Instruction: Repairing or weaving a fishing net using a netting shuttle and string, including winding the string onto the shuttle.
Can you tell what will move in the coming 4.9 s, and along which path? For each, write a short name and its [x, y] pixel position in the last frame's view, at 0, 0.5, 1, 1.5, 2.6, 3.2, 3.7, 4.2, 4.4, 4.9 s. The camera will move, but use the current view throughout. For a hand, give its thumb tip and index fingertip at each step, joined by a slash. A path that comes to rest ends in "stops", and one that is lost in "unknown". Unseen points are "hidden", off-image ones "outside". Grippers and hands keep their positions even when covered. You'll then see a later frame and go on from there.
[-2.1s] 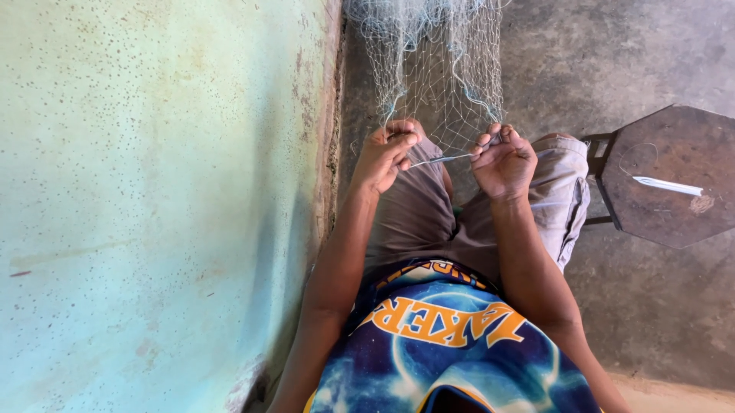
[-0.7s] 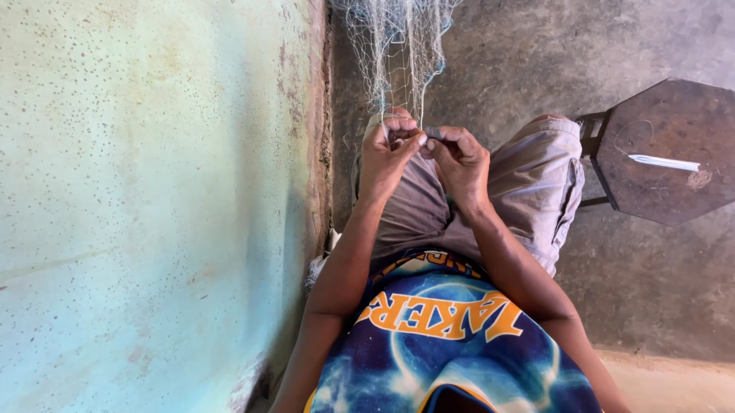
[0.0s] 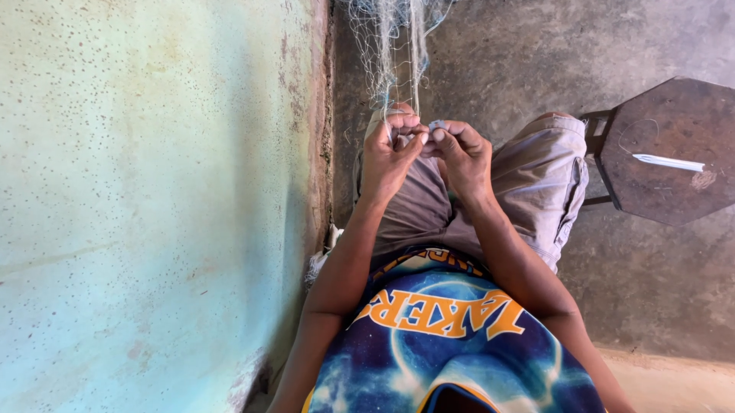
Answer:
fishing net with blue edge rope: [396, 55] [395, 59] [398, 59] [391, 58] [391, 58] [387, 47] [403, 48] [402, 48] [402, 49] [386, 42]
small razor blade: [436, 130] [438, 128] [437, 130] [435, 132] [432, 139] [428, 139] [452, 144] [454, 144] [453, 144] [451, 128]
left hand: [428, 135]/[418, 119] [426, 138]/[419, 122] [426, 139]/[419, 123] [424, 140]/[417, 124] [423, 141]/[415, 125] [399, 135]/[394, 120] [390, 116]/[393, 110] [390, 117]/[391, 116] [400, 124]/[393, 117] [403, 125]/[391, 115]
right hand: [439, 131]/[436, 130] [440, 133]/[437, 133] [438, 135]/[434, 137] [436, 137]/[432, 139] [434, 143]/[432, 145] [451, 122]/[442, 125] [479, 128]/[471, 131] [479, 127]/[471, 129] [478, 127]/[471, 129] [456, 125]/[454, 129]

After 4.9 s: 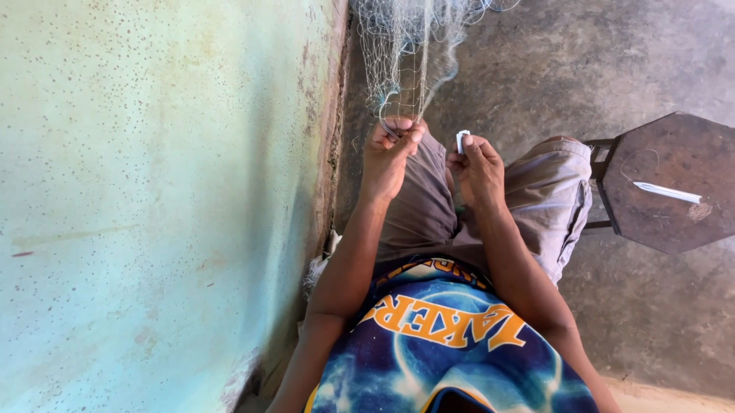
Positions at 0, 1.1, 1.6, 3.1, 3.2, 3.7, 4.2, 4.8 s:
fishing net with blue edge rope: [410, 55] [401, 60] [402, 62] [400, 53] [405, 49] [417, 43] [445, 33] [463, 26]
small razor blade: [463, 142] [429, 127] [429, 128] [472, 139] [473, 139] [623, 151] [640, 205] [640, 205]
left hand: [420, 135]/[408, 124] [419, 135]/[408, 124] [421, 137]/[410, 125] [417, 138]/[410, 128] [426, 136]/[418, 127] [393, 132]/[385, 127] [374, 131]/[368, 126] [366, 137]/[362, 133]
right hand: [467, 139]/[465, 143] [434, 133]/[432, 125] [432, 130]/[432, 128] [481, 131]/[477, 130] [483, 132]/[481, 123] [639, 149]/[638, 139] [695, 206]/[700, 203] [665, 181]/[670, 184]

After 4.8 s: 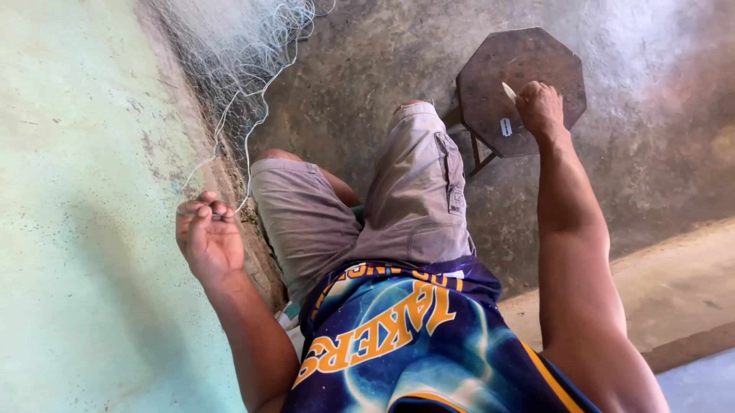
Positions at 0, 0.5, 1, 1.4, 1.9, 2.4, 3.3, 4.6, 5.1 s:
fishing net with blue edge rope: [233, 75] [207, 86] [197, 78] [246, 80] [262, 77] [265, 82] [234, 94] [202, 129] [198, 125]
white netting shuttle: [518, 101] [494, 74] [306, 153] [350, 127] [357, 114] [356, 118] [340, 132] [256, 199] [250, 199]
left hand: [207, 209]/[199, 209] [218, 207]/[211, 200] [244, 195]/[246, 188] [248, 173]/[247, 168] [255, 157]/[258, 152] [256, 160]/[260, 156] [223, 181]/[226, 174] [244, 194]/[243, 194] [240, 191]/[240, 190]
right hand: [514, 98]/[520, 99] [508, 78]/[501, 74] [318, 134]/[307, 141] [371, 112]/[362, 114] [378, 104]/[370, 105] [377, 108]/[368, 109] [357, 115]/[347, 117] [274, 194]/[273, 186] [265, 189]/[268, 183]

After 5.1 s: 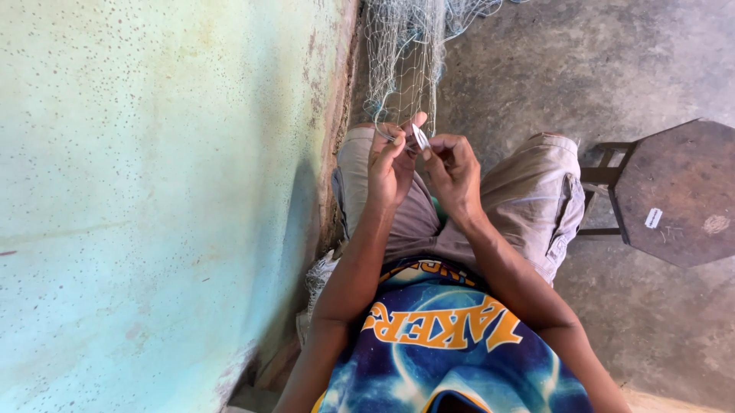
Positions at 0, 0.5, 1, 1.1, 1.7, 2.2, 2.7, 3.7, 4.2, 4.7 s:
fishing net with blue edge rope: [408, 55] [410, 44] [413, 35] [414, 37] [407, 49] [413, 47] [412, 49] [402, 48] [400, 57] [403, 51]
white netting shuttle: [431, 156] [427, 145] [416, 127] [420, 121] [471, 66] [441, 145] [448, 140] [451, 137] [461, 130] [449, 144]
right hand: [428, 150]/[432, 146] [423, 141]/[433, 134] [414, 120]/[417, 114] [417, 113]/[423, 107] [483, 52]/[476, 43] [429, 147]/[412, 146] [424, 151]/[398, 158] [408, 147]/[405, 136] [428, 130]/[430, 116] [411, 150]/[429, 129]

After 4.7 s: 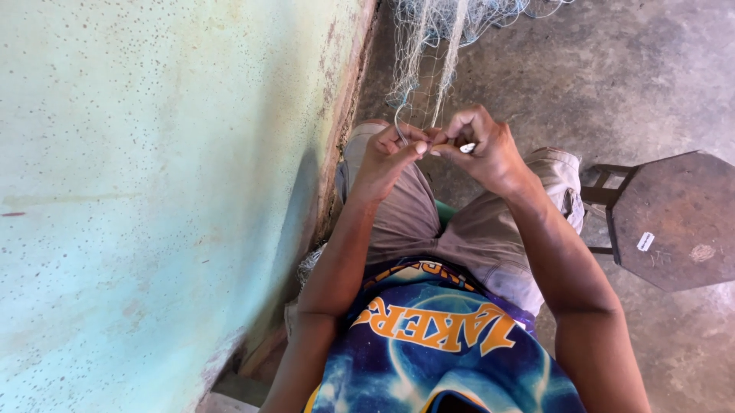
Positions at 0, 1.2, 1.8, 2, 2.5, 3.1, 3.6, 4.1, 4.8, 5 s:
fishing net with blue edge rope: [433, 48] [428, 53] [436, 55] [439, 52] [437, 37] [435, 31] [426, 44] [413, 54] [410, 47] [412, 44]
white netting shuttle: [469, 147] [458, 181] [421, 188] [420, 182] [426, 164] [452, 146] [496, 136] [516, 139] [516, 115] [510, 97]
left hand: [427, 149]/[426, 138] [414, 141]/[414, 140] [418, 138]/[419, 139] [419, 140]/[418, 140] [415, 140]/[413, 141] [418, 142]/[415, 142] [411, 138]/[407, 143] [406, 131]/[406, 133] [390, 123]/[390, 128] [384, 123]/[384, 127]
right hand: [430, 149]/[451, 130] [477, 148]/[459, 142] [422, 166]/[412, 165] [425, 161]/[415, 162] [417, 159]/[421, 157] [460, 140]/[455, 134] [521, 133]/[513, 123] [540, 126]/[531, 121] [536, 95]/[527, 94] [526, 73]/[518, 76]

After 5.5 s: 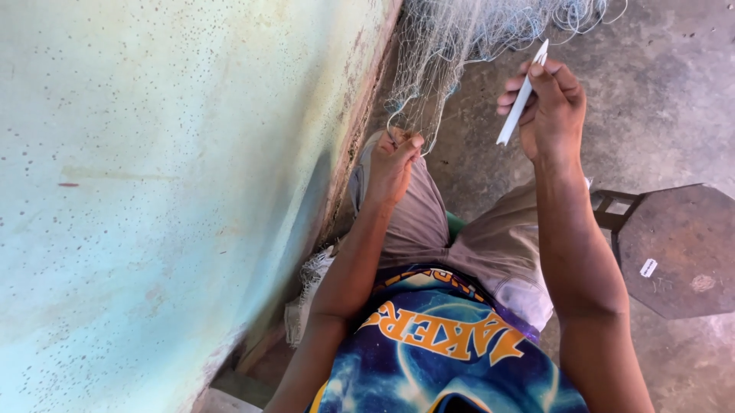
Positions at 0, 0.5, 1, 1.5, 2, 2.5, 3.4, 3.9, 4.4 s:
fishing net with blue edge rope: [442, 55] [447, 50] [443, 49] [476, 25] [490, 43] [550, 21] [462, 39] [471, 51] [475, 46]
white netting shuttle: [523, 93] [517, 91] [525, 91] [529, 148] [513, 202] [496, 233] [531, 214] [426, 219] [390, 224]
left hand: [420, 141]/[400, 149] [418, 138]/[403, 145] [418, 133]/[396, 144] [412, 118]/[388, 133] [433, 120]/[405, 136] [426, 142]/[402, 155] [409, 142]/[409, 144] [429, 137]/[430, 150] [434, 149]/[428, 153]
right hand: [535, 65]/[525, 69] [529, 61]/[518, 67] [541, 63]/[529, 67] [532, 129]/[525, 118] [507, 199]/[509, 185] [494, 221]/[493, 214] [499, 219]/[492, 210] [400, 222]/[392, 204] [374, 226]/[372, 211]

